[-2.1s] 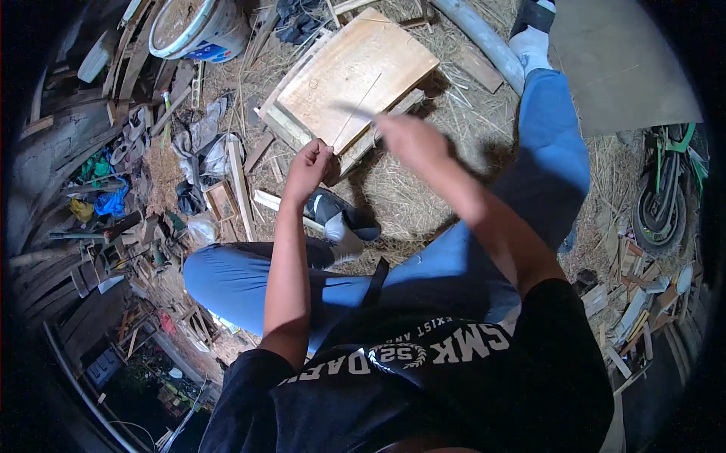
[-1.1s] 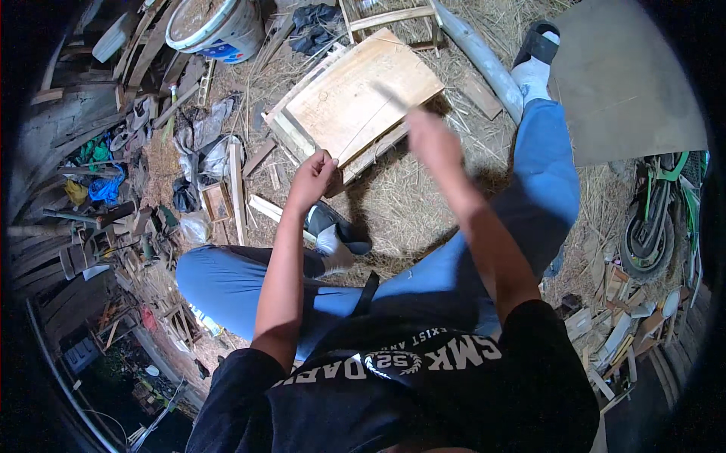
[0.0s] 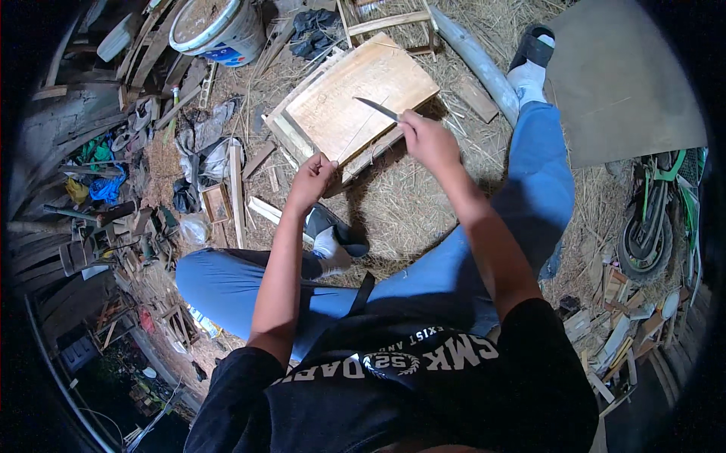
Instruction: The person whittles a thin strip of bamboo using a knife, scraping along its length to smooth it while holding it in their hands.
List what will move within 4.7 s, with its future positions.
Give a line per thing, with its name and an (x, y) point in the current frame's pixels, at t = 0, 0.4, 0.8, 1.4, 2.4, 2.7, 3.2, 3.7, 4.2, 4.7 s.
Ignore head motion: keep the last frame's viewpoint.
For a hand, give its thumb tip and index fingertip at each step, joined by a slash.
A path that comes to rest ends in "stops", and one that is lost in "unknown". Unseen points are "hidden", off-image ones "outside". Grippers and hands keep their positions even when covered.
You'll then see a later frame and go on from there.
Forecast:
black-handled knife: (389, 113) (368, 134) (434, 88) (499, 80) (611, 126) (680, 213) hidden hidden hidden (680, 356)
thin bamboo strip: (362, 129) (361, 129) (357, 128) (442, 89) (545, 149) (614, 231) (606, 421) outside outside (552, 452)
left hand: (336, 162)/(329, 173) (335, 162)/(328, 173) (335, 159)/(329, 172) (403, 129)/(396, 140) (487, 191)/(474, 195) (482, 286)/(471, 284) (369, 439)/(370, 436) outside outside outside
right hand: (399, 129)/(398, 127) (391, 141)/(391, 139) (438, 101)/(436, 99) (480, 84)/(468, 86) (590, 122)/(589, 126) (665, 201)/(662, 201) unknown

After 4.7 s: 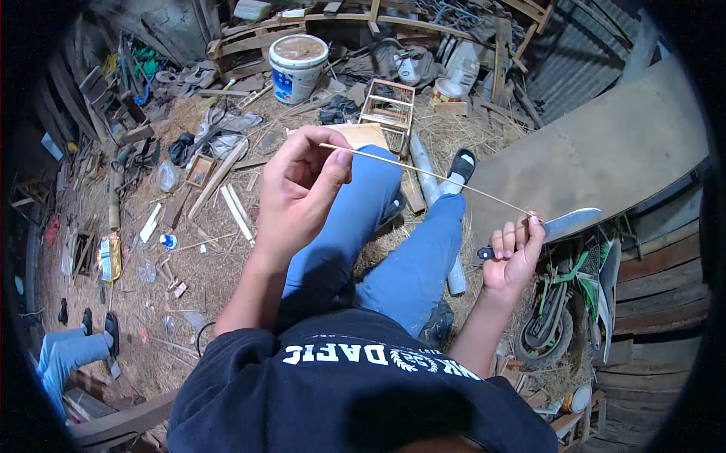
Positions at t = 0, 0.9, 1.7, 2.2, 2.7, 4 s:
black-handled knife: (548, 229) (541, 221) (460, 221) (431, 206) (433, 211) (437, 206)
thin bamboo strip: (433, 174) (452, 202) (413, 215) (418, 210) (426, 213) (401, 222)
left hand: (347, 154)/(346, 148) (374, 197)/(370, 194) (367, 227)/(359, 229) (372, 225)/(363, 224) (392, 224)/(382, 217) (359, 237)/(352, 230)
right hand: (534, 217)/(529, 215) (526, 213)/(521, 209) (461, 231)/(456, 229) (442, 230)/(440, 213) stops

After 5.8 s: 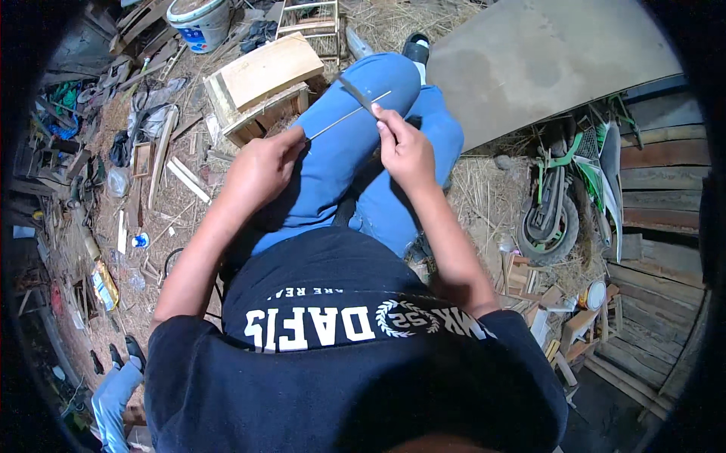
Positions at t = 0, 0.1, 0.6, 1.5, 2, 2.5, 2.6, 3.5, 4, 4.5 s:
black-handled knife: (366, 104) (380, 98) (368, 104) (382, 101) (364, 106) (376, 104) (370, 102) (358, 101) (359, 96) (406, 80)
thin bamboo strip: (345, 117) (324, 128) (350, 110) (329, 127) (346, 111) (301, 132) (317, 127) (338, 116) (321, 129) (339, 121)
left hand: (300, 149)/(296, 143) (270, 163)/(268, 154) (307, 142)/(303, 136) (282, 163)/(278, 157) (303, 143)/(297, 138) (258, 172)/(254, 167) (277, 163)/(272, 158) (291, 152)/(288, 147) (262, 174)/(263, 165) (288, 166)/(285, 180)
right hand: (382, 125)/(378, 110) (393, 120)/(389, 107) (385, 125)/(379, 111) (395, 123)/(391, 109) (379, 125)/(374, 112) (389, 124)/(384, 111) (385, 125)/(381, 111) (375, 115)/(375, 110) (374, 115)/(373, 109) (400, 98)/(387, 100)

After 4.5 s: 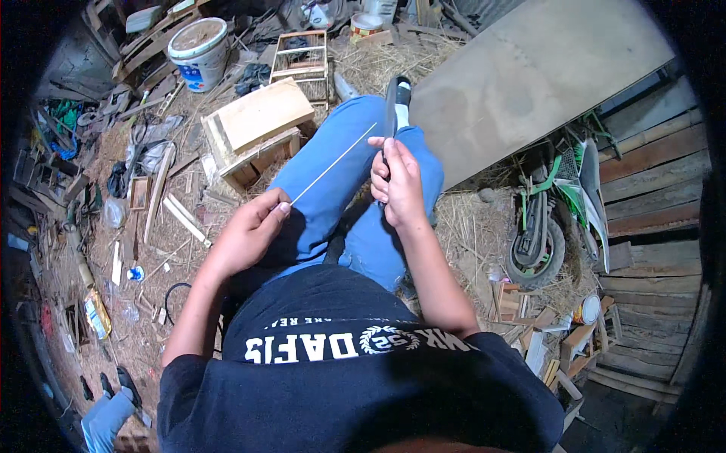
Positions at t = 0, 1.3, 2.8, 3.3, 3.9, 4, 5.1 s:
black-handled knife: (390, 126) (423, 113) (342, 139) (349, 141) stops
thin bamboo strip: (331, 165) (357, 153) (322, 156) (330, 161) (330, 159) (329, 159) (323, 158)
left hand: (287, 207)/(283, 220) (314, 189)/(310, 192) (293, 173)/(283, 170) (300, 177)/(298, 170) (306, 176)/(303, 171) (306, 176)/(302, 171) (292, 180)/(288, 174)
right hand: (386, 143)/(374, 145) (401, 123)/(396, 121) (358, 153)/(359, 148) (361, 157)/(361, 153) (358, 161)/(356, 155) stops

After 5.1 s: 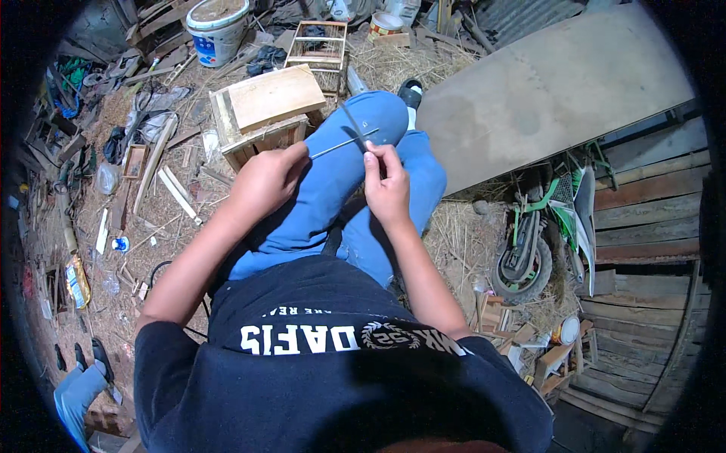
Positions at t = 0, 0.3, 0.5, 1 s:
thin bamboo strip: (336, 147) (343, 146) (341, 147) (304, 157)
left hand: (302, 165)/(299, 158) (319, 160)/(314, 155) (315, 161)/(308, 157) (262, 183)/(262, 174)

